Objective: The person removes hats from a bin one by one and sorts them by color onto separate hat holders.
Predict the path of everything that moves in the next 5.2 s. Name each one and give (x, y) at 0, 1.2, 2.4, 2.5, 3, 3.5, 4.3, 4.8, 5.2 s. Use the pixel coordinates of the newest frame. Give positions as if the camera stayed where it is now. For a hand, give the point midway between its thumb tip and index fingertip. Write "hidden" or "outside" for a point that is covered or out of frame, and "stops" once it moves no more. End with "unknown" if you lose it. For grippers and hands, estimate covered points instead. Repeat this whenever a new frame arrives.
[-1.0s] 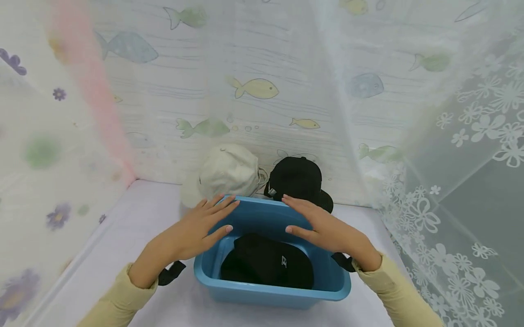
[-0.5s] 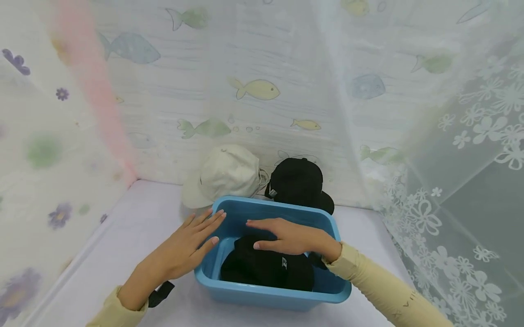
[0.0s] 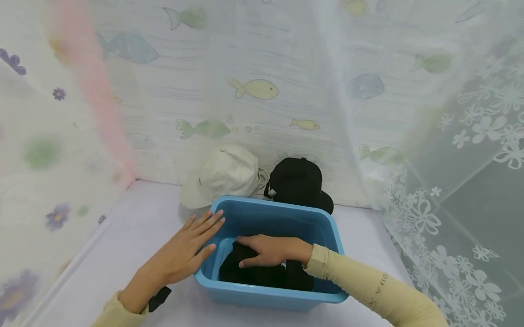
black baseball cap: (264, 271) (262, 269) (265, 250) (270, 246) (296, 201) (318, 161) (302, 175) (300, 177) (299, 179)
right hand: (234, 250) (243, 261) (273, 237) (276, 232) (307, 189) (333, 150) (303, 161) (301, 160) (296, 163)

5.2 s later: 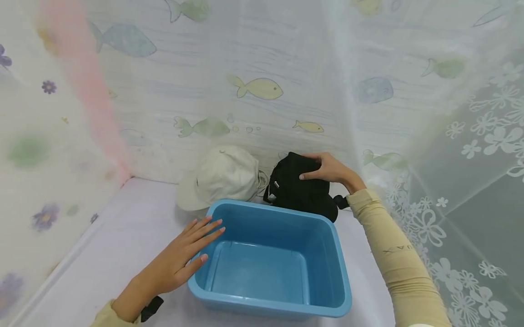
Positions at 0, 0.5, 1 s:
left hand: (214, 243) (215, 243) (233, 216)
right hand: (298, 166) (297, 167) (319, 149)

